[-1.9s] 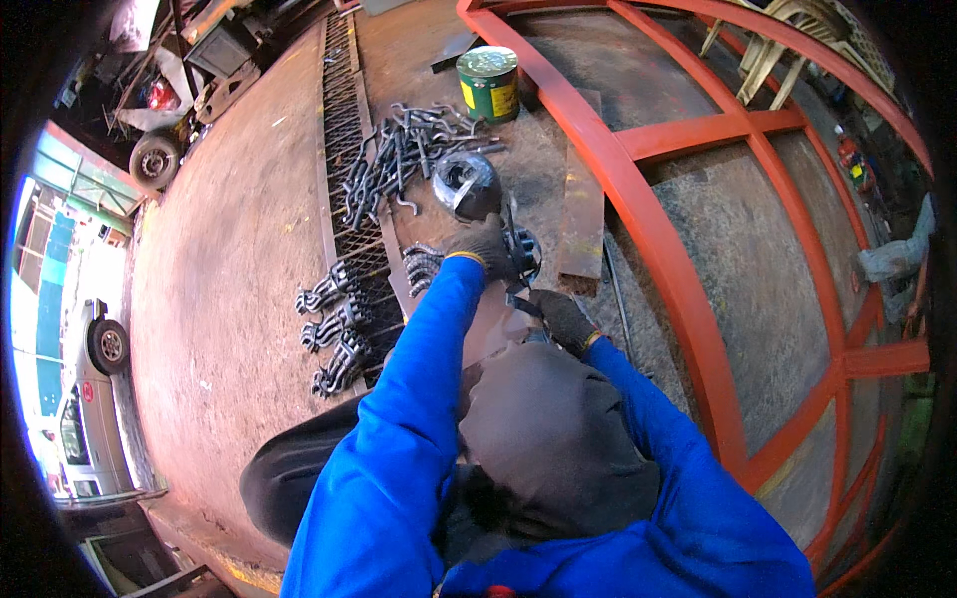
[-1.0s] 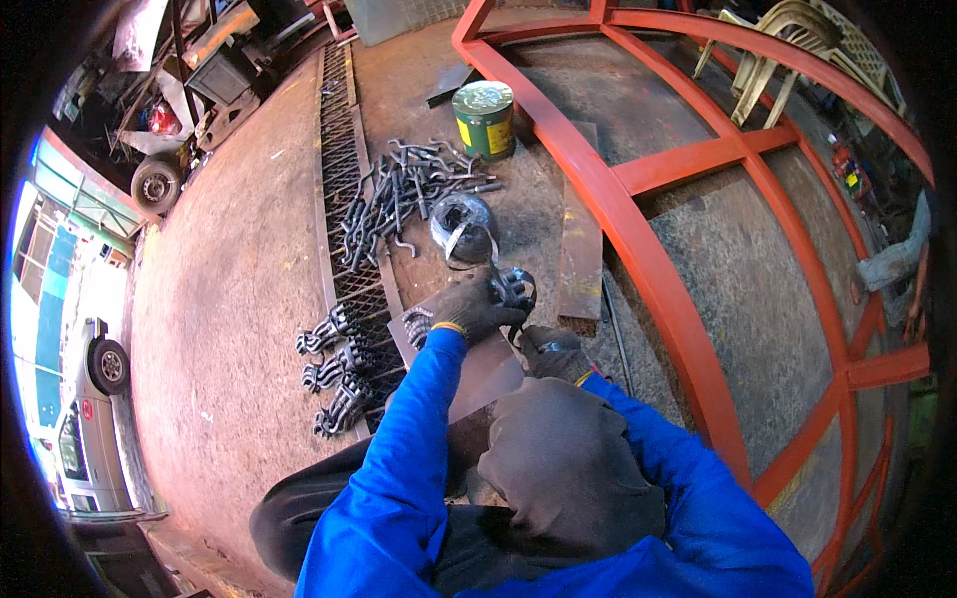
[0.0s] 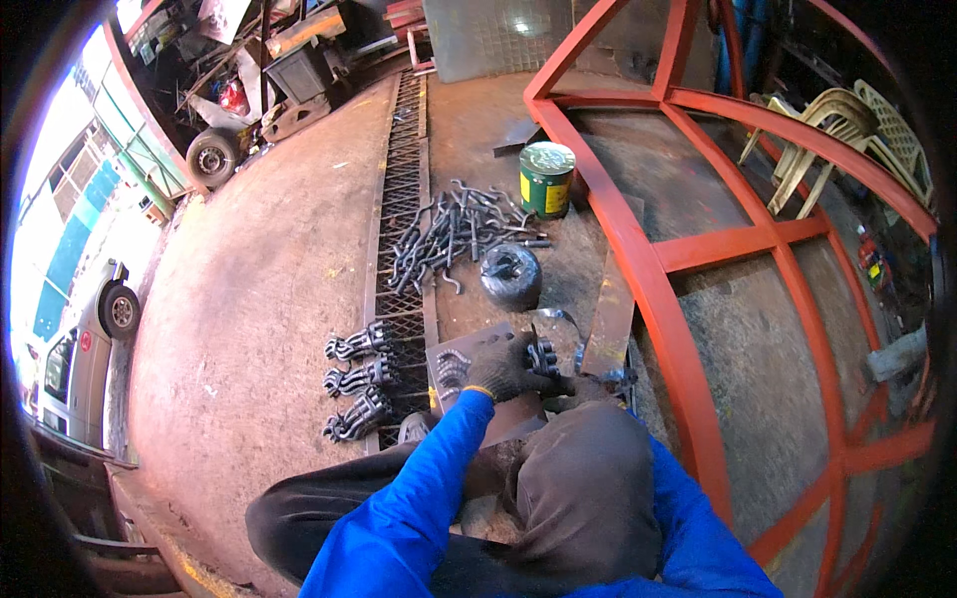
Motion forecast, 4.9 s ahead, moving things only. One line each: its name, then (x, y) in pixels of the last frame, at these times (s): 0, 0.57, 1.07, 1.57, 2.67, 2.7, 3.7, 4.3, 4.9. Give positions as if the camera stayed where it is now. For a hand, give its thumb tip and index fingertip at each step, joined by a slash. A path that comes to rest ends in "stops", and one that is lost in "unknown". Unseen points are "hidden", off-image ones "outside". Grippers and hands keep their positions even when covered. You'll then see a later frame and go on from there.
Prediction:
red-handled scissors: hidden hidden hidden hidden (607, 423) (607, 423) (607, 423) (612, 425) (614, 374)
strip of black plastic twine: (556, 374) (549, 334) (543, 314) (548, 311) (553, 325) (552, 325) (560, 334) stops
left hand: (554, 385)/(534, 336) (555, 392)/(543, 348) (556, 376)/(546, 354) (558, 384)/(539, 356) (549, 336)/(552, 343) (547, 335)/(549, 342) (552, 346)/(555, 344) (558, 346)/(559, 345) (560, 343)/(562, 346)
right hand: (557, 400)/(554, 383) (555, 337)/(561, 333) (520, 268)/(523, 264) (539, 262)/(541, 258) (540, 295)/(557, 277) (548, 280)/(567, 261) (656, 463)/(649, 465) (662, 444)/(656, 442) (623, 393)/(613, 384)

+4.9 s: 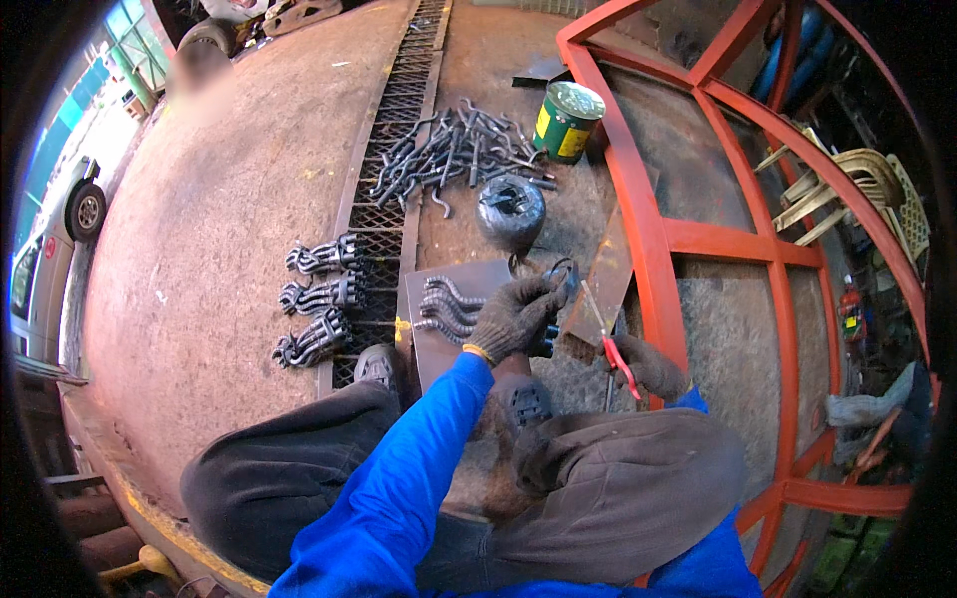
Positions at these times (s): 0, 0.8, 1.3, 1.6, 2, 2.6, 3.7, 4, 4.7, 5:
bundle of bent rebar hooks: (478, 315) (478, 315) (478, 315) (478, 315) (478, 315) (484, 317) (461, 325) stops
red-handled scissors: (610, 344) (597, 327) (593, 324) (588, 319) (599, 388) hidden hidden hidden hidden hidden
strip of black plastic twine: (559, 284) (566, 282) (568, 283) (567, 283) (565, 282) (525, 307) (492, 341) (483, 350) hidden hidden
left hand: (560, 297)/(559, 300) (567, 298)/(566, 302) (566, 298)/(566, 305) (567, 298)/(567, 302) (557, 297)/(560, 299) (528, 296)/(525, 298) (482, 342)/(478, 336) (484, 360)/(473, 342) (498, 359)/(495, 347) (486, 350)/(487, 352)
right hand: (611, 366)/(600, 352) (600, 355)/(586, 331) (593, 349)/(582, 326) (588, 344)/(577, 321) (606, 382)/(607, 361) (564, 364)/(578, 320) (489, 361)/(481, 351) (492, 343)/(487, 335) (500, 355)/(494, 335) (499, 356)/(497, 346)

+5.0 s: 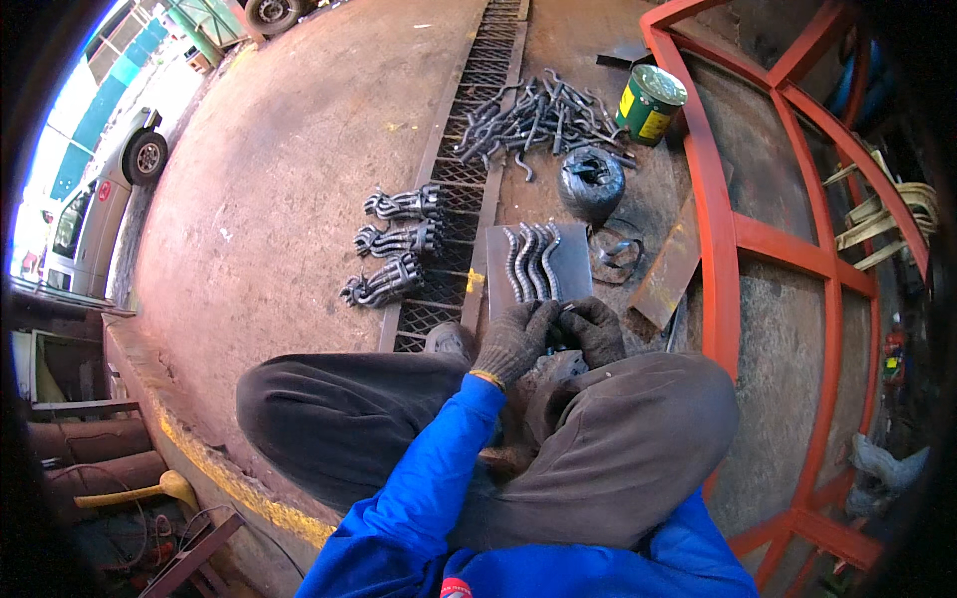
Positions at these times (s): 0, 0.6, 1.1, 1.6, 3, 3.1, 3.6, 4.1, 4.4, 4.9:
bundle of bent rebar hooks: (534, 283) (538, 287) (532, 286) (538, 283) (533, 289) (532, 288) (529, 289) (535, 286) (523, 283) (534, 256)
left hand: (554, 309)/(552, 313) (563, 331)/(553, 312) (549, 329)/(553, 307) (565, 345)/(562, 291) (564, 352)/(562, 337) (562, 351)/(561, 334) (564, 353)/(558, 343) (549, 342)/(549, 331) (549, 326)/(559, 319) (568, 266)/(571, 261)
right hand: (563, 318)/(562, 309) (563, 323)/(562, 312) (563, 319)/(559, 311) (563, 305)/(555, 300) (562, 312)/(564, 304) (554, 318)/(555, 311) (540, 308)/(542, 301) (569, 312)/(560, 308) (554, 309)/(542, 300) (417, 245)/(414, 240)

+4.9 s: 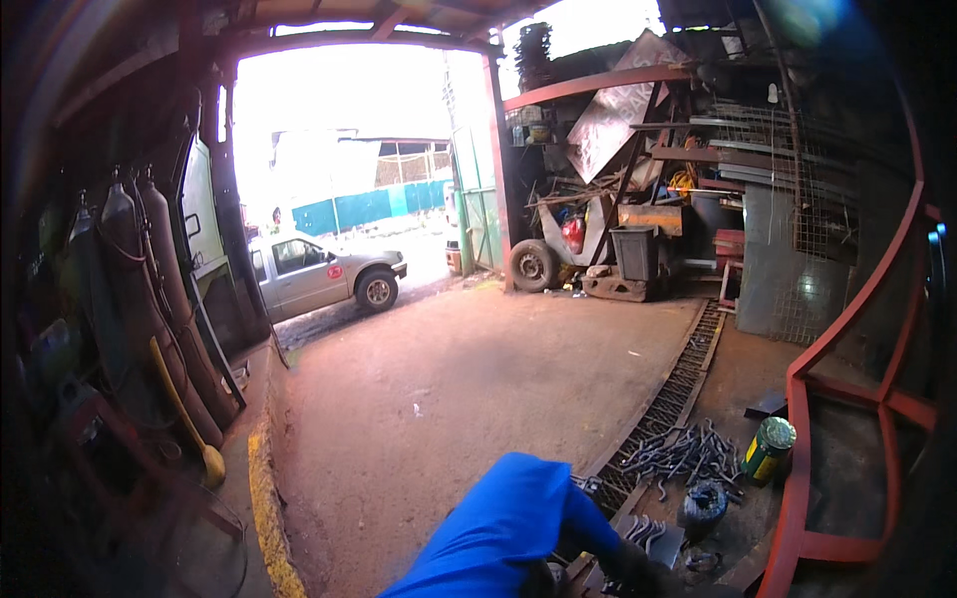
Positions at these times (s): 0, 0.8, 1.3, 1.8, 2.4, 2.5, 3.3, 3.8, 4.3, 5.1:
bundle of bent rebar hooks: (640, 541) (619, 564) (619, 559) (616, 563) (619, 556) (619, 556) (627, 559) (633, 556) (640, 547) (629, 559)
strip of black plastic twine: hidden hidden hidden (601, 582) (606, 576) (604, 576) (605, 591) (621, 584) (642, 585) (653, 583)
left hand: (658, 557)/(661, 556) (593, 584)/(600, 590) (591, 579)/(602, 581) (588, 581)/(599, 583) (587, 578)/(593, 580) (586, 578)/(596, 578) (612, 573)/(613, 575) (623, 570)/(622, 571) (646, 576)/(661, 569) (649, 576)/(655, 567)
right hand: (574, 503)/(571, 500) (615, 594)/(608, 596) (617, 592)/(611, 593) outside (622, 578)/(622, 573) (623, 579)/(622, 574) outside (626, 595)/outside outside (674, 590)/(663, 590)

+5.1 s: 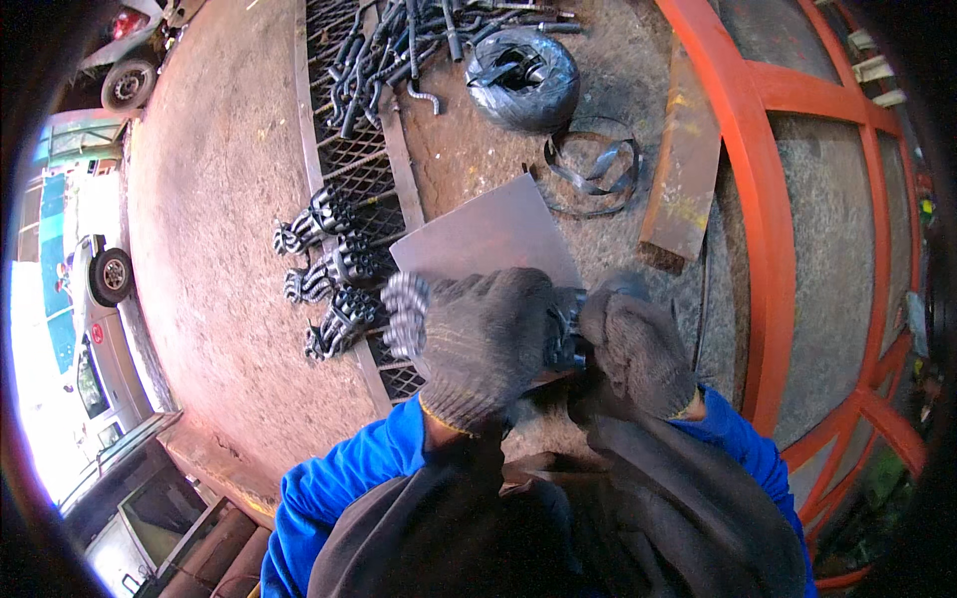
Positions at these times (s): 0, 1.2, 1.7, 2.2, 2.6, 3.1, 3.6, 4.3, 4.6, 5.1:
bundle of bent rebar hooks: (481, 321) (485, 322) (471, 328) (470, 327) (478, 326) (470, 325) (476, 320) (465, 334) (474, 334) (485, 331)
left hand: (546, 320)/(542, 293) (577, 342)/(598, 302) (571, 345)/(593, 305) (581, 339)/(603, 300) (583, 336)/(599, 295) (578, 324)/(593, 293) (585, 316)/(603, 286) (543, 313)/(562, 298) (545, 343)/(562, 311) (546, 347)/(571, 310)
right hand: (615, 319)/(594, 325) (622, 307)/(625, 296) (620, 330)/(625, 323) (619, 327)/(630, 322) (632, 312)/(613, 289) (621, 304)/(611, 280) (609, 309)/(604, 291) (594, 350)/(590, 335) (590, 356)/(589, 342) (590, 369)/(578, 353)

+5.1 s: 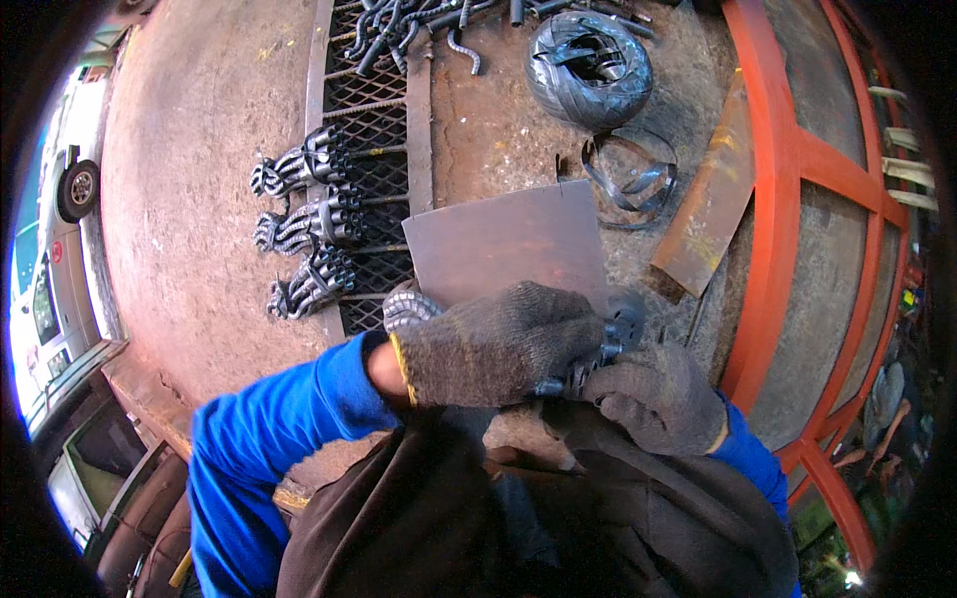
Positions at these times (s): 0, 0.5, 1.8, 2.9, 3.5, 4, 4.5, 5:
strip of black plastic twine: (589, 368) (573, 363) (598, 360) (589, 364) (574, 360) (588, 348) (592, 351) (595, 343)
left hand: (561, 372)/(594, 338) (530, 369)/(555, 343) (539, 386)/(570, 348) (563, 389)/(574, 366) (567, 327)/(582, 303) (579, 328)/(588, 303) (583, 330)/(591, 305) (568, 351)/(579, 324)
right hand: (600, 401)/(591, 383) (615, 397)/(592, 377) (612, 396)/(617, 392) (610, 312)/(593, 327) (591, 419)/(592, 406) (595, 418)/(588, 405) (603, 408)/(598, 395) (606, 403)/(600, 392)

